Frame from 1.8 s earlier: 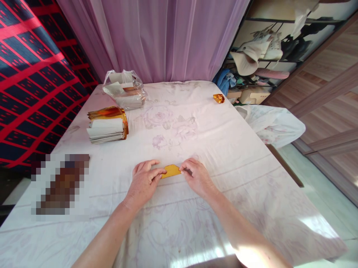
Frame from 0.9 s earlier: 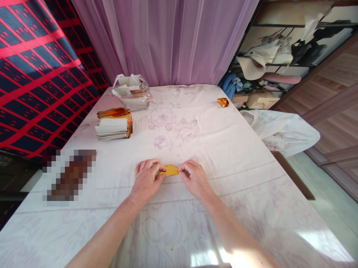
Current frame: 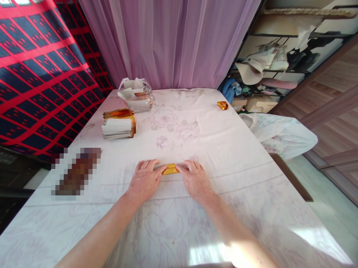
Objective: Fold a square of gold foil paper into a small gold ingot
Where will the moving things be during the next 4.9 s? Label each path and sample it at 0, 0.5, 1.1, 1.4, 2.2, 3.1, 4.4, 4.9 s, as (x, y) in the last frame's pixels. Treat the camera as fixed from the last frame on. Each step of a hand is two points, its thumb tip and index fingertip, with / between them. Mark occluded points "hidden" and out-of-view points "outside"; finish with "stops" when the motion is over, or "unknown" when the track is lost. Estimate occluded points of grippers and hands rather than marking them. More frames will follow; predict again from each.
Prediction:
gold foil paper sheet: (170, 169) (172, 169) (170, 169) (171, 169) (172, 170) (168, 171) (172, 171) (177, 171)
left hand: (157, 173)/(167, 167) (157, 174)/(167, 167) (157, 173)/(167, 167) (157, 175)/(166, 168) (160, 188)/(162, 173) (159, 185)/(162, 176) (168, 179)/(171, 170) (171, 177)/(176, 169)
right hand: (184, 174)/(175, 166) (191, 178)/(182, 172) (177, 186)/(174, 173) (182, 187)/(178, 174) (182, 187)/(178, 173) (163, 172)/(167, 172) (180, 174)/(175, 169) (188, 181)/(181, 175)

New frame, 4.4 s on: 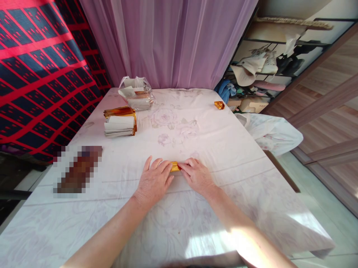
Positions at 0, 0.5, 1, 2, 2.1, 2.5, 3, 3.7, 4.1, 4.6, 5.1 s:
gold foil paper sheet: (175, 167) (179, 167) (176, 162) (178, 171) (177, 170) (174, 159) (176, 154) (179, 153) (179, 154) (178, 156) (176, 158)
left hand: (171, 175)/(173, 166) (174, 173)/(178, 165) (173, 171)/(174, 160) (164, 167)/(171, 167) (164, 167)/(171, 164) (173, 164)/(169, 155) (176, 169)/(179, 165) (176, 172)/(179, 161) (178, 173)/(180, 163) (176, 176)/(177, 167) (176, 177)/(177, 167)
right hand: (182, 169)/(177, 166) (190, 176)/(182, 170) (195, 169)/(189, 169) (191, 161)/(184, 159) (191, 162)/(184, 159) (191, 166)/(181, 162) (185, 166)/(180, 167) (184, 165)/(179, 166) (189, 164)/(181, 162) (184, 168)/(182, 168) (182, 162)/(182, 165)

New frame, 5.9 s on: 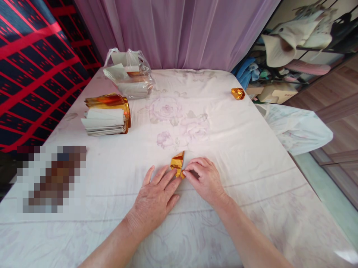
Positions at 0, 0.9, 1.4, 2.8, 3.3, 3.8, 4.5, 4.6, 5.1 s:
left hand: (179, 194)/(182, 178) (180, 193)/(182, 179) (180, 193)/(182, 178) (179, 193)/(181, 181) (179, 193)/(180, 182) (178, 192)/(179, 178) (180, 193)/(182, 177) (180, 193)/(181, 178) (172, 184)/(172, 175)
right hand: (185, 169)/(185, 173) (185, 170)/(185, 173) (185, 171)/(185, 171) (188, 172)/(186, 172) (184, 176)/(186, 172) (185, 177)/(186, 172) (189, 173)/(189, 172) (195, 167)/(193, 168) (205, 166)/(195, 161)

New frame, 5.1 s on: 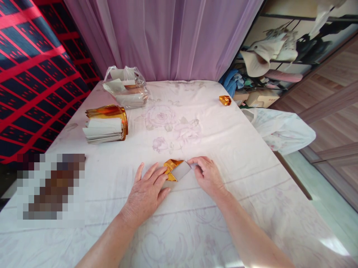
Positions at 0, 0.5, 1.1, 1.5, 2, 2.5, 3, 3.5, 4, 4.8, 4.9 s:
gold foil paper sheet: (176, 170) (170, 167) (169, 167) (168, 167) stops
left hand: (168, 185)/(168, 177) (164, 182)/(165, 174) (160, 181)/(167, 178) (170, 190)/(172, 179) (171, 197)/(174, 190) (175, 199)/(175, 184) (177, 198)/(174, 179) stops
right hand: (199, 167)/(189, 163) (186, 174)/(179, 173) (180, 178)/(176, 179) (180, 174)/(177, 176) (178, 175)/(177, 177) (179, 175)/(177, 173) (178, 174)/(178, 173) (181, 175)/(175, 174) (182, 179)/(174, 174) (181, 183)/(174, 176) (181, 183)/(173, 175)

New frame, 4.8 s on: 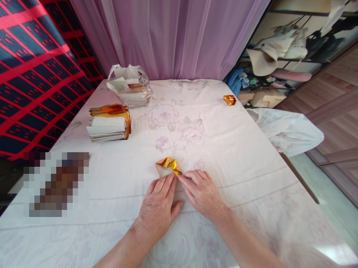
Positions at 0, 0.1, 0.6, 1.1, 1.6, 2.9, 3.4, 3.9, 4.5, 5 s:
left hand: (179, 199)/(177, 178) (180, 198)/(177, 178) (180, 198)/(178, 178) (180, 198)/(177, 179) (181, 197)/(178, 178) (175, 197)/(173, 180) (168, 200)/(166, 185) (150, 178)/(155, 166) (157, 174)/(162, 166) (159, 175)/(162, 170)
right hand: (184, 184)/(176, 176) (184, 183)/(176, 176) (184, 183)/(176, 176) (185, 182)/(179, 175) (185, 183)/(178, 176) (186, 180)/(179, 176) (186, 180)/(179, 175) (188, 177)/(182, 167) (178, 177)/(175, 172) (180, 176)/(174, 167)

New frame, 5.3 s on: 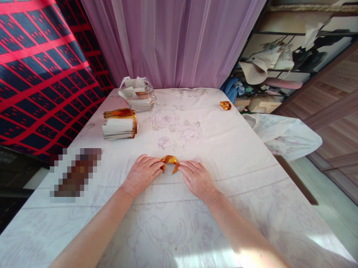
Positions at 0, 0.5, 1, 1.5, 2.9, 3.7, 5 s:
left hand: (160, 169)/(163, 165) (162, 171)/(164, 168) (162, 167)/(163, 166) (162, 171)/(164, 170) (162, 164)/(158, 169) (160, 164)/(161, 166) (157, 168)/(157, 169)
right hand: (184, 172)/(176, 169) (178, 172)/(174, 168) (179, 170)/(174, 168) (180, 169)/(176, 168) (180, 162)/(180, 164) (180, 163)/(176, 163) (169, 161)/(170, 162)

